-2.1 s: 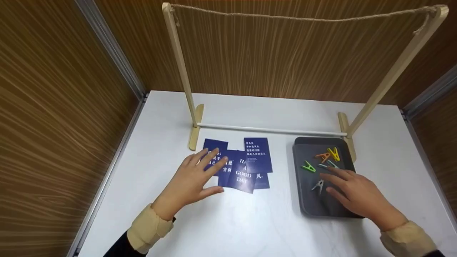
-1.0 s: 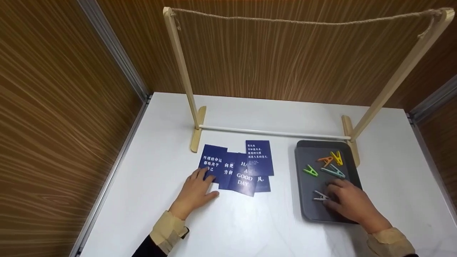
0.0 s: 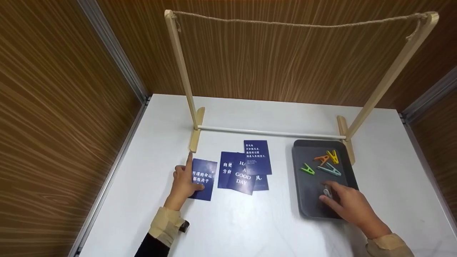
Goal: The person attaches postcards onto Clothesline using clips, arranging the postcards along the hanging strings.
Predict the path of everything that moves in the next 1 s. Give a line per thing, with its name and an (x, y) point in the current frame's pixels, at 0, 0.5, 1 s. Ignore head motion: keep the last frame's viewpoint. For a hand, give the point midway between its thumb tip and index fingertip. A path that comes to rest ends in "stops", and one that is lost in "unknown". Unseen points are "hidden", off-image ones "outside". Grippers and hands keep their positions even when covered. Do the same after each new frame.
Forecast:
navy postcard reading 所谓的命运: (203, 179) (199, 173) (216, 139)
gray clothespin: (327, 191) (325, 180) (322, 168)
left hand: (201, 168) (195, 161) (213, 133)
right hand: (325, 189) (324, 184) (320, 168)

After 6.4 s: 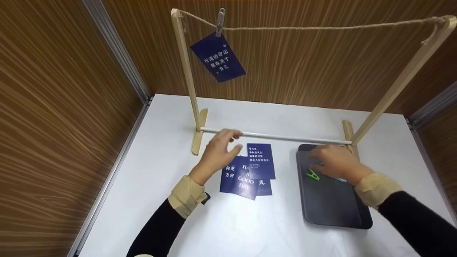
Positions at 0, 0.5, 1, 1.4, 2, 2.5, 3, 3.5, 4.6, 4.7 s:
navy HAVE A GOOD DAY postcard: (246, 178) (246, 178) (243, 182) (240, 182) (234, 182) (240, 188) (240, 189) (235, 199) (256, 121) (258, 111)
navy postcard with four lines of small Chinese text: (261, 161) (261, 161) (261, 161) (261, 161) (255, 165) (255, 163) (252, 161) (251, 166) (257, 171) (257, 171)
navy postcard reading 向更好的方向迈进: (230, 174) (233, 167) (236, 160) (235, 160) (233, 168) (231, 174) (231, 174) (232, 172) (235, 177) (235, 177)
green clothespin: (313, 175) (313, 176) (317, 184) hidden hidden hidden hidden hidden (313, 103) (310, 88)
left hand: (245, 139) (249, 170) (247, 176) (246, 171) (244, 167) (242, 169) (242, 174) (239, 180) (247, 109) (247, 99)
right hand: (312, 159) (310, 173) (314, 186) (313, 185) (318, 184) (318, 186) (318, 186) (320, 184) (311, 104) (309, 88)

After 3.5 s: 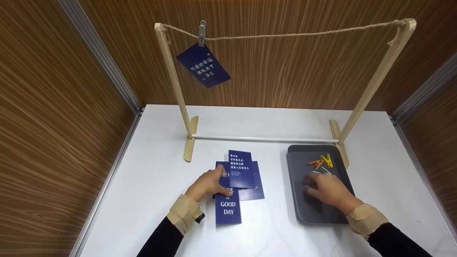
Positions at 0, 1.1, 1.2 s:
navy HAVE A GOOD DAY postcard: (228, 203) (242, 125) (242, 115)
green clothespin: hidden (295, 105) (290, 91)
left hand: (232, 184) (233, 113) (233, 104)
right hand: (310, 182) (294, 105) (290, 90)

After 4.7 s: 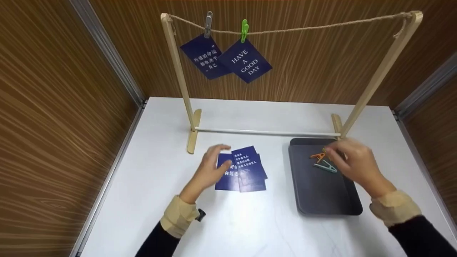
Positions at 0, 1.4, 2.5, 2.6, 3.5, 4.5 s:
navy postcard with four lines of small Chinese text: (249, 164) (246, 170) (242, 177) (242, 177) (242, 177) (231, 170)
navy postcard reading 沉闷…有风: (252, 185) (252, 185) (241, 201) (242, 200) (242, 200) (232, 192)
navy postcard reading 向更好的方向迈进: (228, 172) (227, 171) (226, 178) (225, 177) (227, 180) (219, 195)
light blue clothespin: (326, 166) (323, 181) (323, 199) (323, 198) (324, 199) (326, 188)
left hand: (234, 153) (236, 186) (234, 181) (234, 180) (233, 178) (227, 169)
right hand: (330, 148) (326, 185) (329, 195) (330, 196) (330, 198) (325, 183)

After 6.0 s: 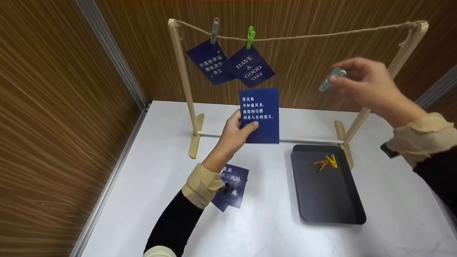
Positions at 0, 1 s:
navy postcard with four lines of small Chinese text: (259, 116) (279, 75)
light blue clothespin: (331, 79) (312, 19)
left hand: (260, 116) (279, 80)
right hand: (335, 75) (315, 8)

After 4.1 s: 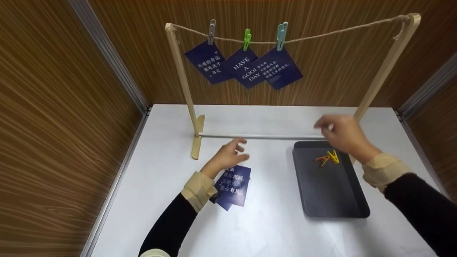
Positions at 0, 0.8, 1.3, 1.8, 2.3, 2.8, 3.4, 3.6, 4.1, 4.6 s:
navy postcard reading 沉闷…有风: (235, 186) (237, 186) (235, 188) (236, 188) (254, 168) (277, 129) (278, 104) (285, 95) (298, 87) (301, 79)
navy postcard reading 向更好的方向迈进: (224, 201) (224, 201) (227, 206) (225, 203) (231, 193) stops
orange clothespin: (323, 160) (319, 169) (317, 174) (314, 176) (313, 173) (312, 171) (323, 124) (324, 114) (338, 82) (339, 31)
left hand: (252, 147) (248, 176) (246, 177) (247, 175) (261, 148) (273, 112) (272, 88) (273, 84) (284, 77) (288, 70)
right hand: (324, 125) (325, 161) (317, 172) (318, 171) (311, 172) (314, 170) (322, 125) (324, 113) (338, 76) (343, 22)

